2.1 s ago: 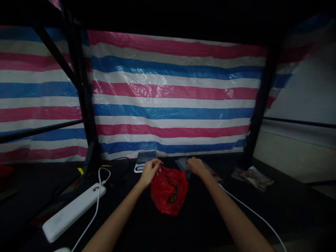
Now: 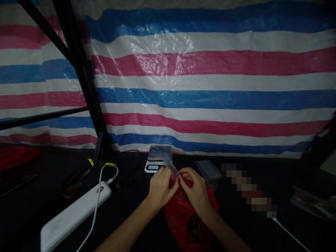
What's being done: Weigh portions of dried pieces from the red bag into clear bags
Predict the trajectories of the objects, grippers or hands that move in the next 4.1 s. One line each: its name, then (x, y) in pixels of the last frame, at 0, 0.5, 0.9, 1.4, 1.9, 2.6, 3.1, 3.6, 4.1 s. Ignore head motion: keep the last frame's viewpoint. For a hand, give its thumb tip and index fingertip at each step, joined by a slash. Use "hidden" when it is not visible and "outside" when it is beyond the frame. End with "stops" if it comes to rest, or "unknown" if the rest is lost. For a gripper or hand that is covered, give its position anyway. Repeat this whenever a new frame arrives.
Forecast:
red plastic bag of dried pieces: (189, 218) (189, 218) (189, 218) (189, 218) (189, 218) (189, 218) (189, 218) (189, 218) (195, 201)
small clear zip bag: (171, 169) (174, 177) (176, 179) (174, 176) (173, 172) (165, 153) (161, 154) stops
small clear plastic cup: (213, 185) (213, 185) (213, 185) (213, 185) (213, 185) (222, 183) (222, 181) (200, 200) (198, 191)
left hand: (174, 177)/(172, 181) (181, 189)/(184, 173) (182, 189)/(180, 171) (178, 182)/(176, 167) (177, 179)/(175, 165) (170, 156)/(168, 147) (181, 186)/(183, 170) (155, 204)/(157, 206) (188, 212)/(178, 196)
right hand: (182, 177)/(179, 176) (184, 176)/(179, 173) (181, 176)/(177, 171) (174, 180)/(174, 180) (178, 177)/(179, 178) (218, 190)/(217, 173) (215, 183)/(214, 174) (205, 209)/(193, 199) (205, 193)/(198, 188)

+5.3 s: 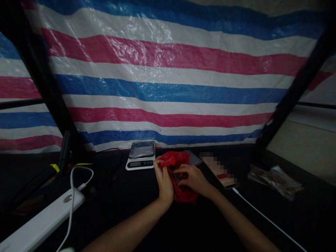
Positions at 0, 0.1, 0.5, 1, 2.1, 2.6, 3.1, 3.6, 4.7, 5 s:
red plastic bag of dried pieces: (176, 175) (176, 176) (175, 176) (173, 179) (173, 179) (173, 179) (173, 179) (173, 179) (174, 182) (172, 186)
small clear zip bag: (142, 149) (142, 149) (142, 149) (146, 150) (150, 155) (149, 157) (147, 147) (145, 148) (142, 151) (142, 151)
small clear plastic cup: (179, 177) (179, 178) (177, 174) (185, 166) (161, 148) (153, 149) (167, 148) (179, 173) (175, 183) (174, 184)
left hand: (164, 165)/(164, 162) (162, 163)/(162, 162) (159, 166)/(157, 165) (149, 158)/(148, 148) (156, 165)/(157, 151) (158, 166)/(159, 151) (150, 152)/(148, 143) (151, 153)/(149, 136) (164, 172)/(163, 164) (156, 171)/(155, 178)
right hand: (179, 181)/(173, 173) (178, 182)/(172, 174) (177, 183)/(173, 170) (183, 171)/(180, 161) (161, 153)/(158, 142) (156, 149)/(151, 148) (175, 149)/(165, 145) (182, 178)/(176, 172) (178, 186)/(171, 181) (179, 193)/(173, 182)

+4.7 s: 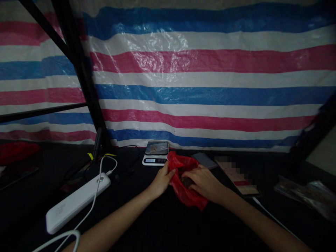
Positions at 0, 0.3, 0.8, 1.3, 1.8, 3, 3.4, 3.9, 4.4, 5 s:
red plastic bag of dried pieces: (186, 179) (184, 181) (180, 176) (180, 176) (180, 176) (180, 176) (180, 176) (182, 181) (179, 180) (188, 178)
small clear zip bag: (157, 148) (157, 148) (160, 145) (165, 144) (170, 144) (160, 146) (156, 147) stops
small clear plastic cup: (187, 181) (186, 182) (178, 159) (176, 141) (182, 137) (185, 159) (189, 171) (185, 178) (181, 181) (182, 153)
left hand: (176, 169)/(176, 163) (170, 167)/(168, 174) (163, 149)/(163, 140) (168, 148)/(166, 140) (174, 142)/(176, 135) (164, 147)/(162, 136) (173, 183)/(159, 188) (175, 185)/(176, 187) (162, 168)/(163, 173) (157, 148)/(156, 146)
right hand: (190, 185)/(184, 179) (190, 191)/(185, 180) (181, 167)/(175, 156) (178, 145)/(174, 137) (184, 140)/(181, 132) (190, 160)/(182, 154) (194, 168)/(186, 168) (190, 179)/(184, 177) (185, 186)/(180, 176) (184, 157)/(180, 147)

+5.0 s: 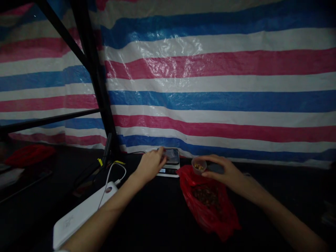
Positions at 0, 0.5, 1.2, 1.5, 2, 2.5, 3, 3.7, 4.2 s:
red plastic bag of dried pieces: (208, 200) (208, 200) (208, 200) (208, 200) (208, 200) (208, 200) (205, 193) (198, 192) (198, 192)
small clear zip bag: (169, 155) (173, 155) (180, 155) (179, 156) (170, 153) stops
small clear plastic cup: (199, 166) (182, 149) (188, 143) (188, 140) (191, 142) (198, 167) (205, 192) (212, 178) (200, 162)
right hand: (201, 172)/(196, 159) (186, 154)/(180, 143) (195, 144)/(186, 139) (196, 143)/(186, 136) (196, 144)/(190, 136) unknown

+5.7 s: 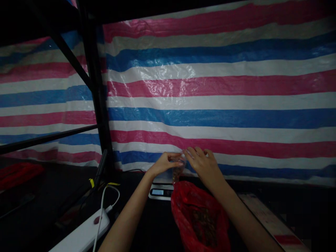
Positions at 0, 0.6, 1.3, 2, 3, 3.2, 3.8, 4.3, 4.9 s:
red plastic bag of dried pieces: (201, 218) (201, 218) (199, 221) (199, 224) (199, 232) (194, 234) (186, 232) (208, 236) (203, 229)
small clear zip bag: (178, 168) (170, 170) (164, 173) stops
small clear plastic cup: (186, 155) (192, 156) (213, 222) (213, 221) (206, 221) (202, 224) (194, 230) (221, 191) (213, 194)
left hand: (183, 166)/(185, 159) (175, 171)/(173, 158) (189, 206)/(186, 181) (189, 183)/(190, 187) (188, 193)/(191, 191) (183, 191)/(188, 189) (185, 187)/(189, 186) (219, 201)/(218, 197) (168, 176)/(166, 163)
right hand: (192, 157)/(185, 151) (194, 160)/(191, 151) (218, 229)/(216, 222) (218, 217)/(214, 215) (213, 220)/(205, 215) (207, 230)/(197, 218) (196, 237)/(188, 219) (219, 198)/(215, 181) (213, 201)/(209, 186)

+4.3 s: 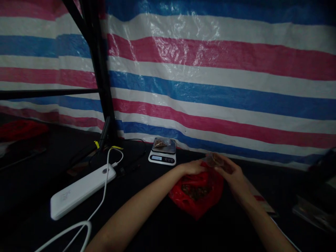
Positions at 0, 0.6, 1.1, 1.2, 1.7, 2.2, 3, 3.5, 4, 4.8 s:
small clear zip bag: (163, 144) (165, 143) (165, 141) (163, 142) (170, 162) (172, 172) (171, 176) (172, 180) (174, 182) (176, 186)
small clear plastic cup: (216, 161) (208, 163) (226, 165) (228, 173) (231, 203) stops
left hand: (210, 169)/(209, 166) (167, 147)/(166, 136) (167, 136)/(167, 133) (163, 134)/(165, 131) (163, 154)/(171, 150) (166, 160)/(169, 164) (169, 162)/(170, 166) (171, 164)/(172, 168) (176, 171)/(176, 169) (176, 174)/(176, 175)
right hand: (213, 166)/(211, 154) (206, 167)/(205, 157) (221, 168)/(220, 158) (226, 179)/(225, 168) (216, 179)/(216, 157) (183, 163)/(181, 163) (182, 166)/(179, 166) (180, 168)/(178, 167) (180, 170)/(178, 168) (181, 171)/(179, 170)

